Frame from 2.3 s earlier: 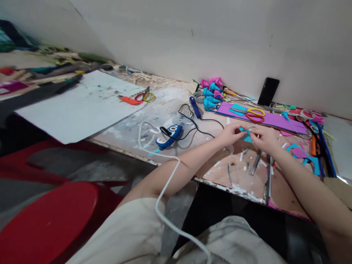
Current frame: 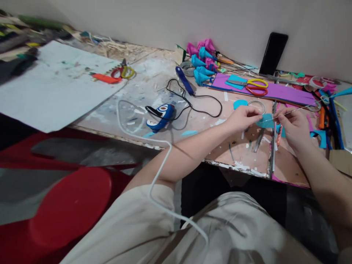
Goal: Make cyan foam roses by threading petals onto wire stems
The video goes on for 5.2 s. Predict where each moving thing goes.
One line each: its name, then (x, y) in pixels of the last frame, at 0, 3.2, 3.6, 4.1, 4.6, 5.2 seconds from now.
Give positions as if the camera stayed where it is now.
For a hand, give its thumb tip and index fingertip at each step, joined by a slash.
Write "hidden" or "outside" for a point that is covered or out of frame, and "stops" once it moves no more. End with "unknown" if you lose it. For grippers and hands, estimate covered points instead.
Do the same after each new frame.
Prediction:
cyan foam petal: (266, 122) (265, 125) (262, 124) (265, 125) (267, 129) (264, 131)
wire stem with cyan foam bud: (313, 104) (278, 116) (282, 114) (291, 111) (300, 108) (300, 107)
left hand: (263, 117)/(261, 120) (263, 121)/(261, 123) (265, 121)/(259, 123) (261, 113)/(260, 122) (264, 117)/(262, 124) (263, 128)/(262, 122)
right hand: (276, 114)/(278, 117) (270, 118)/(276, 116) (268, 118)/(273, 118) (269, 116)/(275, 116) (270, 114)/(277, 117) (265, 116)/(273, 119)

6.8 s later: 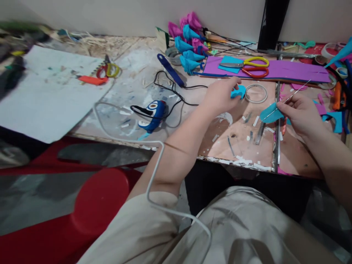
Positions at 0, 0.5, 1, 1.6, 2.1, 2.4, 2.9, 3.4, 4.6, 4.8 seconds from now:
cyan foam petal: (271, 114) (270, 114) (270, 115) (271, 114) (272, 109) (273, 106) (266, 115) (263, 111) (265, 113) (267, 115)
cyan foam petal: (238, 92) (234, 84) (230, 78) (234, 79) (238, 85) (236, 95) stops
wire stem with cyan foam bud: (312, 79) (313, 77) (315, 77) (315, 76) (321, 79) (324, 81) (318, 80) (317, 80) (321, 79) (318, 81)
left hand: (237, 97)/(241, 85) (238, 94)/(242, 87) (226, 83)/(224, 71) (231, 84)/(229, 75) (235, 86)/(233, 84) (231, 92)/(233, 86) (264, 110)/(266, 108) (260, 106)/(262, 105) (266, 111)/(265, 108) (265, 112)/(265, 110)

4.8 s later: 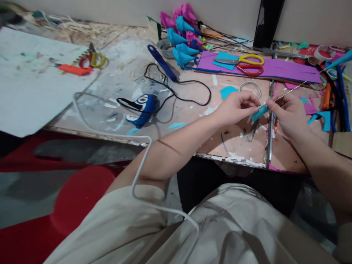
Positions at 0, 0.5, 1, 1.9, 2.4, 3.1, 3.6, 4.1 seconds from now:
cyan foam petal: (260, 112) (262, 117) (261, 118) (260, 121) (259, 123) (258, 122) (256, 120) (257, 119)
wire stem with cyan foam bud: (308, 80) (305, 78) (303, 77) (305, 80) (307, 85) (308, 94) (305, 96) (308, 101)
left hand: (258, 110)/(258, 108) (263, 111)/(257, 107) (266, 115)/(257, 109) (255, 114)/(259, 111) (260, 118)/(255, 109) stops
right hand: (261, 101)/(270, 103) (258, 103)/(266, 104) (256, 106)/(266, 106) (256, 109)/(263, 109) (253, 113)/(262, 109) stops

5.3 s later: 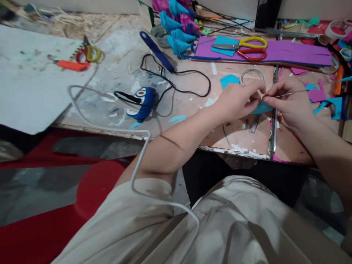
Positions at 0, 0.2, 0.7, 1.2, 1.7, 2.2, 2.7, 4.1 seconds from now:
left hand: (255, 102)/(261, 94) (255, 100)/(260, 94) (263, 95)/(261, 88) (266, 98)/(257, 92) (266, 98)/(258, 91) (256, 98)/(263, 94) (257, 98)/(260, 93) (253, 100)/(258, 97)

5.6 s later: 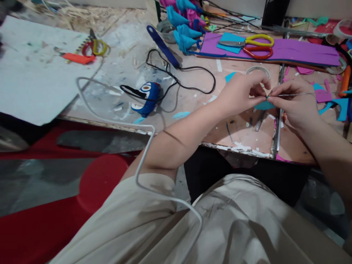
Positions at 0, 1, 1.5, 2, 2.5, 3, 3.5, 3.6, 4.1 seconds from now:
cyan foam petal: (265, 105) (266, 104) (266, 102) (266, 101) (267, 98) (266, 92) (259, 80) stops
wire stem with cyan foam bud: (321, 93) (324, 91) (324, 92) (325, 92) (324, 90) (327, 87) (331, 84) (332, 82) (333, 94)
left hand: (263, 100)/(266, 92) (270, 98)/(265, 91) (269, 99)/(264, 90) (268, 100)/(263, 93) (268, 98)/(263, 87) (262, 94)/(261, 82) (255, 84)/(254, 74) (251, 83)/(252, 72) (253, 83)/(253, 69)
right hand: (263, 99)/(272, 96) (267, 99)/(279, 93) (268, 98)/(280, 94) (268, 98)/(279, 92) (272, 90)/(281, 89) (279, 84)/(288, 83) (296, 75)/(300, 76) (305, 71)/(305, 74) (285, 89)/(292, 83)

